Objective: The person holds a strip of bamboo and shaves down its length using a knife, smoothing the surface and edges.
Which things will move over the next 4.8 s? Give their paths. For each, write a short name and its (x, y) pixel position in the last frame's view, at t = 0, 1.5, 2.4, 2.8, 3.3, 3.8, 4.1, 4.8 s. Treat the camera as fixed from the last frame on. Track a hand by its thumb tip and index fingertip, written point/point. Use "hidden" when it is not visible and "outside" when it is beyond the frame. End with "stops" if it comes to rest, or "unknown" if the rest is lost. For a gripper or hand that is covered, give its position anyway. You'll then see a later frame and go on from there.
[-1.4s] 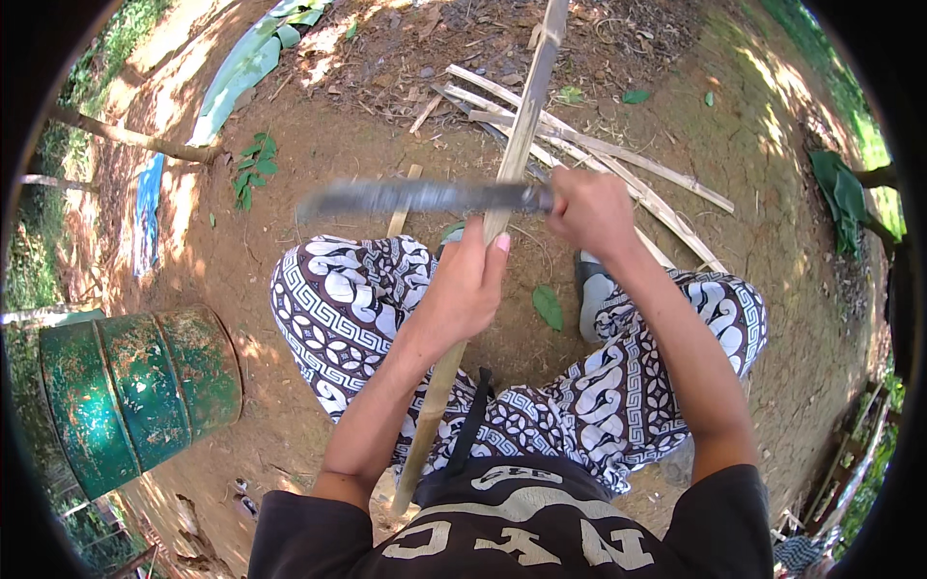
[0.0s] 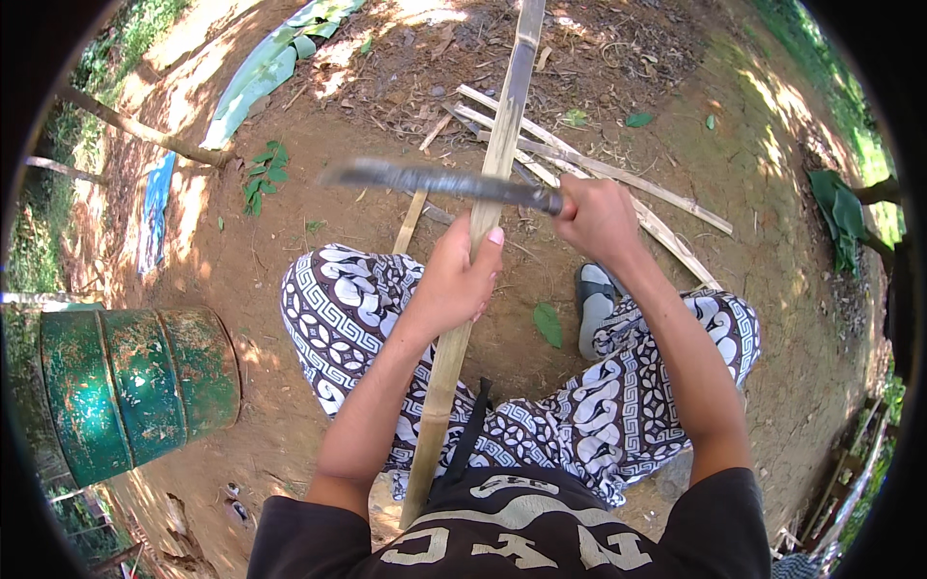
machete with reddish handle: (471, 187) (457, 224) (453, 209) (515, 95) (465, 195) (479, 141) (445, 220) (468, 175)
left hand: (504, 235)/(503, 238) (496, 247)/(508, 264) (500, 237)/(506, 251) (505, 255)/(512, 265) (498, 243)/(502, 247) (501, 240)/(507, 250) (500, 248)/(504, 253) (501, 249)/(504, 252)
right hand: (565, 203)/(571, 202) (567, 210)/(575, 208) (562, 213)/(569, 213) (589, 172)/(592, 173) (568, 195)/(577, 189) (573, 183)/(581, 183) (547, 221)/(558, 216) (572, 177)/(582, 175)

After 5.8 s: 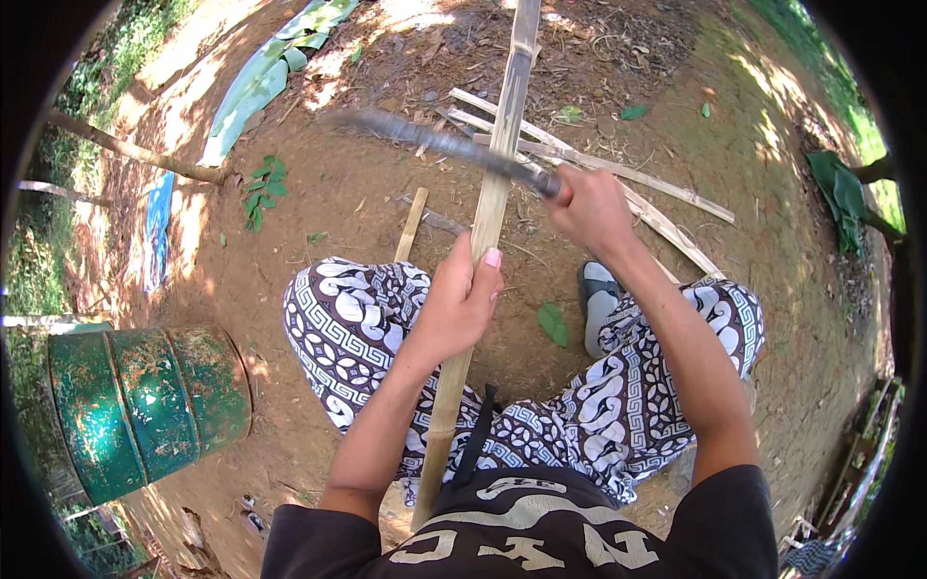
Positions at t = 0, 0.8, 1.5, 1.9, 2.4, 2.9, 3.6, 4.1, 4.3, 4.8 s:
long bamboo strip: (485, 239) (497, 264) (481, 225) (486, 259) (494, 264) (479, 247) (490, 254) (492, 263) (498, 268) (488, 247)
machete with reddish handle: (471, 152) (532, 105) (473, 173) (458, 242) (458, 252) (462, 197) (454, 228) (447, 241) (455, 252) (452, 203)
left hand: (500, 258)/(498, 269) (506, 277)/(501, 276) (483, 223)/(506, 244) (511, 253)/(517, 260) (519, 277)/(514, 277) (505, 265)/(498, 259) (513, 281)/(507, 275) (513, 268)/(517, 257) (515, 268)/(520, 255) (518, 252)/(512, 243)
right hand: (562, 189)/(566, 191) (591, 160)/(596, 165) (577, 208)/(585, 207) (559, 235)/(570, 230) (559, 237)/(568, 229) (564, 218)/(573, 216) (565, 210)/(573, 209) (549, 242)/(559, 237) (557, 235)/(565, 226) (562, 215)/(571, 209)

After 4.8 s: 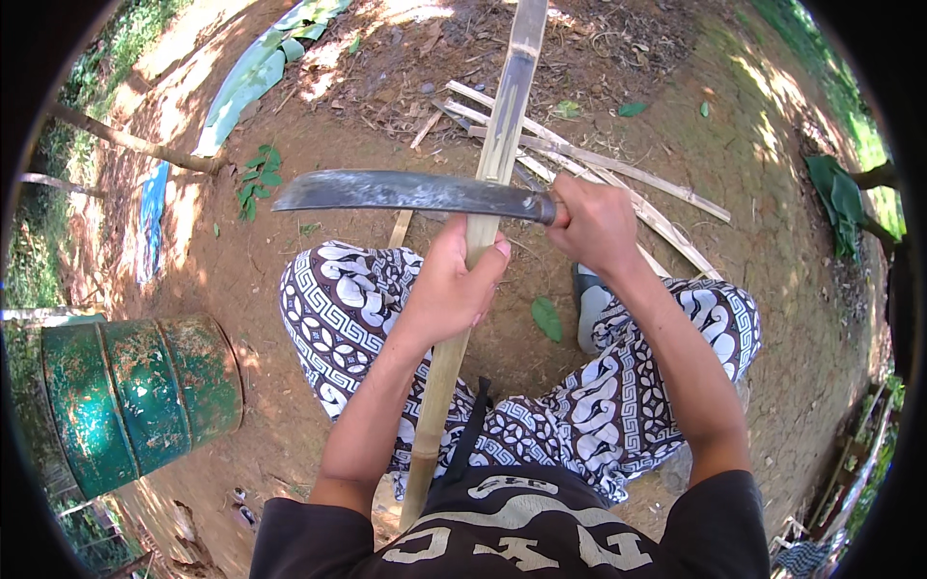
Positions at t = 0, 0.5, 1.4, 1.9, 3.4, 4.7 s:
long bamboo strip: (482, 239) (478, 235) (485, 236) (487, 236) (481, 230) (510, 225)
machete with reddish handle: (446, 194) (460, 184) (468, 154) (471, 149) (630, 101) (579, 95)
left hand: (513, 244)/(506, 236) (505, 243)/(497, 238) (509, 260)/(501, 255) (505, 261)/(497, 253) (508, 258)/(500, 253) (529, 250)/(524, 261)
right hand: (557, 208)/(566, 202) (564, 190)/(572, 182) (571, 183)/(578, 185) (573, 178)/(582, 175) (599, 129)/(588, 143) (561, 174)/(598, 202)

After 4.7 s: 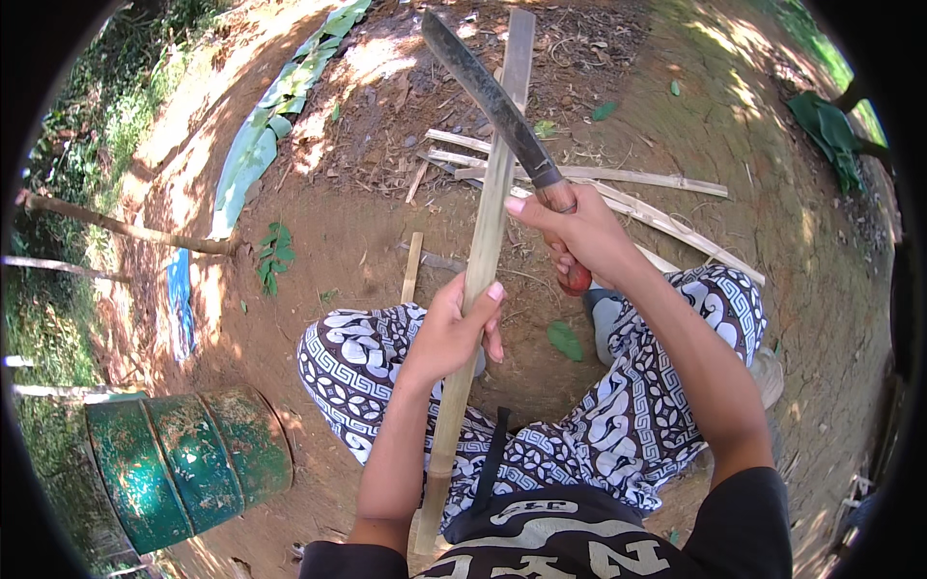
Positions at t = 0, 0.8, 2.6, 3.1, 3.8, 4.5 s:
long bamboo strip: (482, 268) (468, 271) (460, 288) (459, 287) (464, 288) (465, 294)
machete with reddish handle: (511, 127) (418, 302) (444, 271) (448, 253) (444, 247) (436, 280)
left hand: (503, 287)/(505, 297) (481, 293)/(495, 282) (474, 301)/(481, 292) (468, 299)/(479, 297) (478, 303)/(487, 295) (475, 315)/(485, 311)
right hand: (514, 209)/(558, 225) (512, 272)/(514, 262) (535, 237)/(540, 227) stops

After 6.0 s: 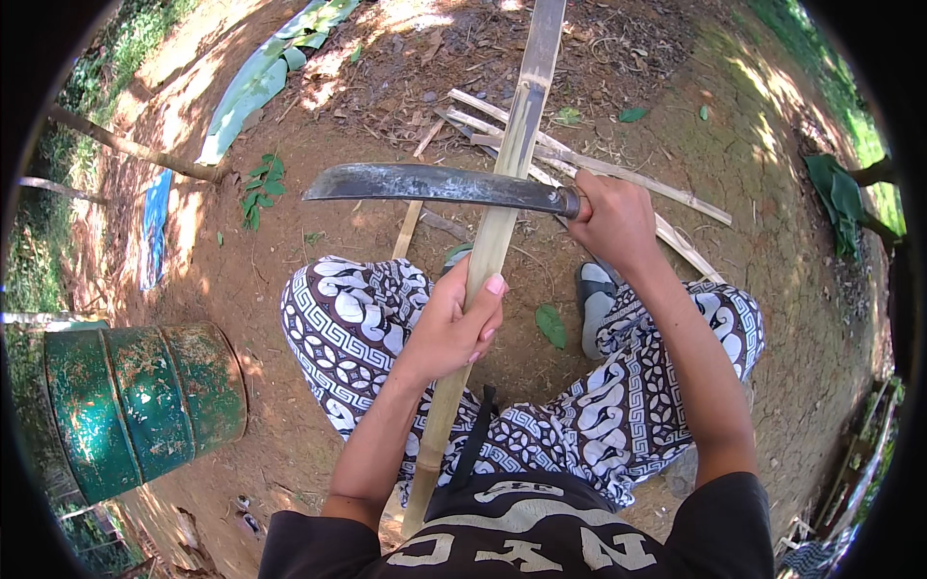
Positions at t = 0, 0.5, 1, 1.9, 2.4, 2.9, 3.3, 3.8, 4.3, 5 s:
long bamboo strip: (491, 249) (483, 259) (479, 253) (470, 229) (470, 260) (486, 277) (485, 264) (484, 262) (484, 265) (482, 256)
machete with reddish handle: (471, 187) (454, 239) (466, 218) (474, 181) (463, 238) (453, 256) (459, 193) (468, 196) (442, 252) (455, 193)
left hand: (502, 277)/(505, 289) (498, 270)/(501, 279) (495, 264)/(499, 265) (482, 233)/(492, 232) (493, 257)/(499, 259) (508, 279)/(510, 261) (505, 270)/(507, 258) (498, 271)/(503, 268) (496, 264)/(500, 261) (491, 274)/(492, 272)
right hand: (576, 204)/(585, 198) (561, 225)/(568, 217) (567, 201)/(575, 194) (579, 209)/(587, 206) (571, 233)/(579, 227) (554, 239)/(562, 230) (562, 214)/(569, 213) (561, 210)/(566, 205) (545, 231)/(551, 225) (552, 206)/(558, 204)

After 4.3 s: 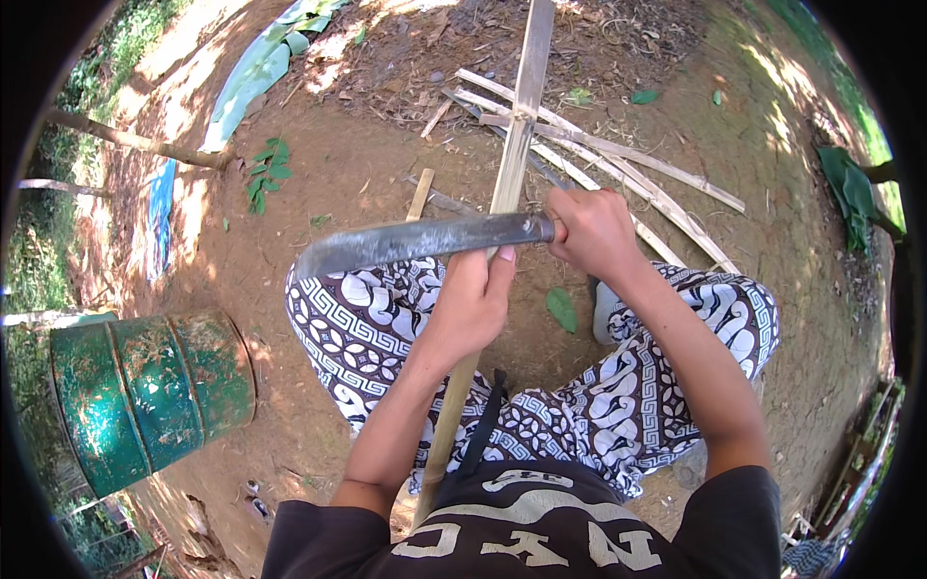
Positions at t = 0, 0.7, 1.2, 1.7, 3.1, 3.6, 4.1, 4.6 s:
machete with reddish handle: (452, 236) (464, 175) (485, 169) (488, 171) (498, 149) (464, 191) (496, 131) (470, 203)
left hand: (508, 249)/(512, 246) (503, 259)/(504, 257) (503, 248)/(516, 254) (506, 250)/(523, 258) (495, 251)/(518, 260) (496, 249)/(514, 254) (498, 251)/(514, 257) (489, 247)/(512, 254)
right hand: (558, 214)/(565, 209) (565, 189)/(572, 187) (579, 177)/(590, 174) (588, 184)/(594, 182) (592, 171)/(596, 170) (569, 185)/(579, 184) (578, 162)/(586, 165) (577, 186)/(584, 183)

